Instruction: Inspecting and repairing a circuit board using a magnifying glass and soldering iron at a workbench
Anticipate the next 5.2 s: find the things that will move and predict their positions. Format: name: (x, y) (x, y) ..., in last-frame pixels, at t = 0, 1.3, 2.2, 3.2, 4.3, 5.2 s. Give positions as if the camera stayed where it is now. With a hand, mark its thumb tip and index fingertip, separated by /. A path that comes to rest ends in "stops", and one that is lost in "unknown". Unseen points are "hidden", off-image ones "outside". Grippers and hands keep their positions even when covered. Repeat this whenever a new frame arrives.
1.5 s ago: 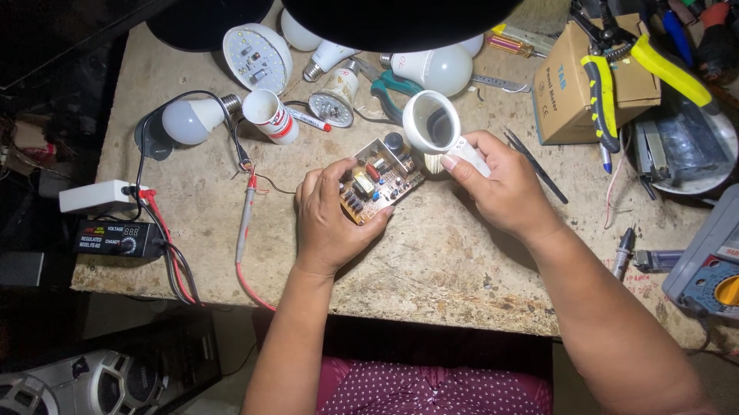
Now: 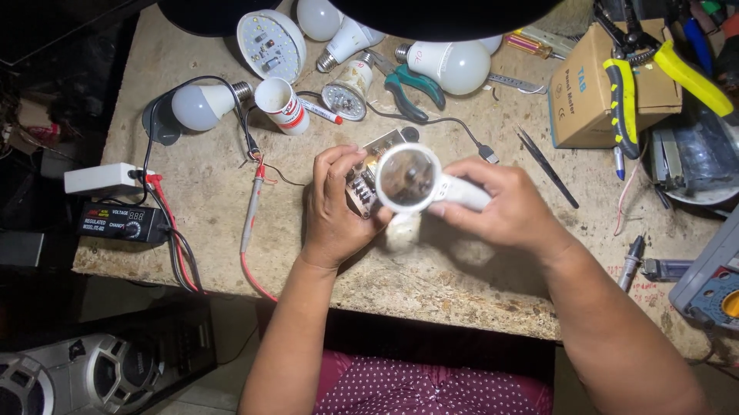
green circuit board: (372, 175) (418, 185) (425, 197) (417, 220) (412, 206) (418, 178)
white magnifying glass: (435, 187) (497, 126) (497, 129) (472, 188) (491, 201) (512, 143)
left hand: (400, 208)/(363, 157) (375, 191)/(415, 193) (388, 215)/(406, 200) (364, 186)/(369, 175) (389, 255)/(361, 176) (408, 237)/(373, 145)
right hand: (436, 210)/(433, 186) (463, 169)/(479, 146) (461, 176)/(480, 146) (447, 227)/(457, 217) (462, 229)/(480, 208) (480, 175)/(489, 167)

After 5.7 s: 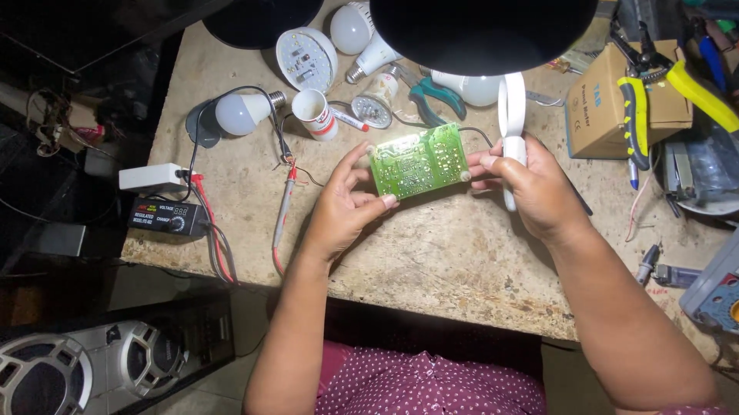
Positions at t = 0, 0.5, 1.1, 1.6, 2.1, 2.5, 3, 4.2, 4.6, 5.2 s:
white magnifying glass: (513, 135) (488, 149) (442, 193) (452, 192) (446, 203) (442, 210) (439, 217) (446, 215) stops
left hand: (389, 202)/(364, 142) (383, 187)/(374, 152) (383, 186)/(377, 152) (380, 182)/(375, 146) (375, 187)/(368, 154) (373, 187)/(366, 154) (373, 188)/(365, 154) (372, 189)/(363, 157) (372, 190)/(363, 158) (369, 184)/(360, 154)
right hand: (482, 159)/(491, 154) (470, 177)/(477, 167) (450, 211)/(446, 184) (453, 202)/(456, 182) (446, 213)/(450, 192) (441, 218)/(445, 197) (438, 225)/(441, 201) (442, 222)/(443, 201) stops

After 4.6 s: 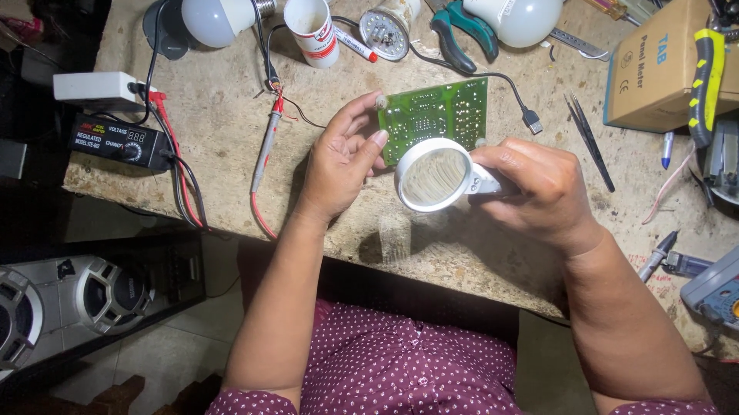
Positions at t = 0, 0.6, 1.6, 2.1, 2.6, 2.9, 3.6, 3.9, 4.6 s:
green circuit board: (433, 121) (427, 112) (423, 103) (430, 108) (433, 102) (439, 112) (452, 150) (449, 145) (447, 141)
white magnifying glass: (466, 179) (468, 177) (469, 173) (564, 98) (557, 103) (569, 102) (555, 107) (471, 206) (471, 194)
left hand: (380, 136)/(374, 94) (377, 128)/(369, 89) (375, 120)/(356, 76) (407, 156)/(358, 76) (392, 125)/(374, 100) (395, 111)/(406, 131) (415, 192)/(396, 112) (405, 190)/(396, 104) (402, 178)/(399, 97)
right hand: (462, 183)/(468, 159) (462, 180)/(468, 157) (466, 183)/(475, 155) (538, 121)/(556, 104) (530, 121)/(551, 113) (536, 117)/(562, 112) (527, 143)/(544, 116) (483, 227)/(474, 192) (481, 208)/(476, 179)

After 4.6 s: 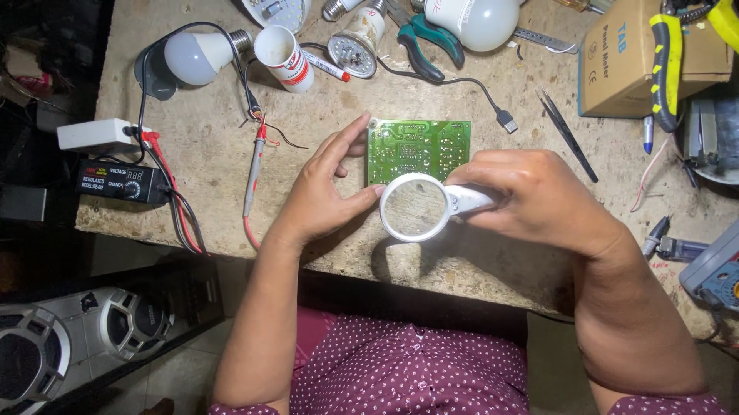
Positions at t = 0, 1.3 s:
white magnifying glass: (446, 202) (530, 126)
left hand: (379, 192)/(366, 117) (288, 248)/(271, 236)
right hand: (457, 214)/(448, 187) (515, 166)/(529, 137)

